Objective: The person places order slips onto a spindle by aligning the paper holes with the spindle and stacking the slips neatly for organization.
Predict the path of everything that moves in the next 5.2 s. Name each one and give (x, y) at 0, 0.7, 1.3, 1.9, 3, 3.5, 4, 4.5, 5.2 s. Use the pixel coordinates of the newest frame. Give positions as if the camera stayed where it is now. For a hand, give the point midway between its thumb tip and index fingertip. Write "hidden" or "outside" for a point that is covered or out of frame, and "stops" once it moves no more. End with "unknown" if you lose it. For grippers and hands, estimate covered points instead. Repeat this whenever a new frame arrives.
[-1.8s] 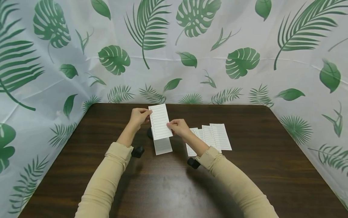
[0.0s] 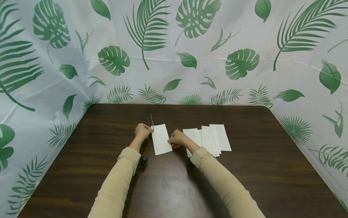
white lined order slip: (192, 137) (192, 137) (192, 137) (192, 137) (193, 145) (190, 145) (188, 144) (185, 141) (182, 138)
right hand: (175, 143) (176, 144) (176, 143) (180, 143) (194, 142) (190, 141) (188, 141) (188, 137) (192, 127)

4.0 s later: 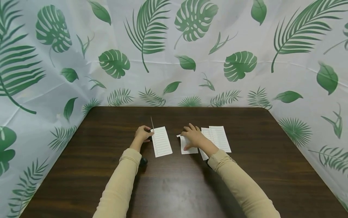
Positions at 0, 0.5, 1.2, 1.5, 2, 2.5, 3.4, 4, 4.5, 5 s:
white lined order slip: (188, 144) (185, 139) (183, 136) (182, 134) (184, 134) (184, 132) (181, 130) (181, 127) (178, 134) (175, 135)
left hand: (158, 131) (158, 131) (158, 131) (158, 131) (158, 131) (158, 131) (155, 129) (154, 115) (166, 124) (173, 129)
right hand: (188, 142) (188, 138) (192, 128) (194, 128) (194, 132) (194, 132) (192, 130) (192, 128) (189, 134) (186, 134)

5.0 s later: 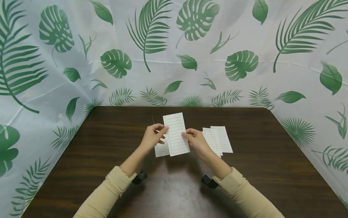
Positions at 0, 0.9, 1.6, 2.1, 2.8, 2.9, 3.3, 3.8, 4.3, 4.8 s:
white lined order slip: (176, 134) (168, 127) (162, 122) stops
left hand: (174, 128) (165, 120) (159, 113) stops
right hand: (188, 134) (180, 131) (174, 127) stops

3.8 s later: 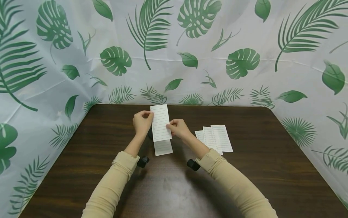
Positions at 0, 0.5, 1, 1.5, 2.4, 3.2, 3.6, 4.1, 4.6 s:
white lined order slip: (160, 122) (160, 122) (161, 122) (162, 128) (162, 137) (162, 139) stops
left hand: (158, 113) (158, 112) (159, 113) (159, 119) (159, 129) stops
right hand: (173, 127) (173, 126) (173, 127) (174, 132) (175, 142) (176, 144) (178, 143) (177, 141) (178, 140)

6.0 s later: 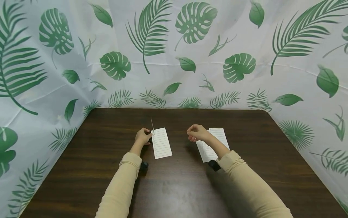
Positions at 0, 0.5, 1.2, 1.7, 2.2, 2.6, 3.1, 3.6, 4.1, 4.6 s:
right hand: (193, 133) (209, 129) (225, 133) (229, 140) (230, 142) (230, 142) (231, 141) (232, 140) (227, 138) (228, 136)

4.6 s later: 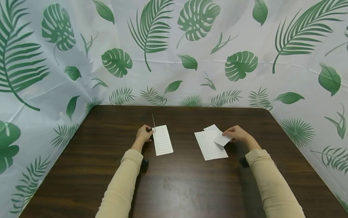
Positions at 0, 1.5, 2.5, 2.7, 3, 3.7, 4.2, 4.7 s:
white lined order slip: (217, 135) (217, 130) (203, 129) (200, 128) (195, 128) (180, 128) (176, 130) (173, 130)
left hand: (159, 129) (157, 129) (156, 130) (155, 130) (153, 128) (164, 122) (174, 123) (172, 123)
right hand: (229, 134) (227, 132) (214, 131) (211, 131) (206, 131) (192, 130) (187, 132) (185, 134)

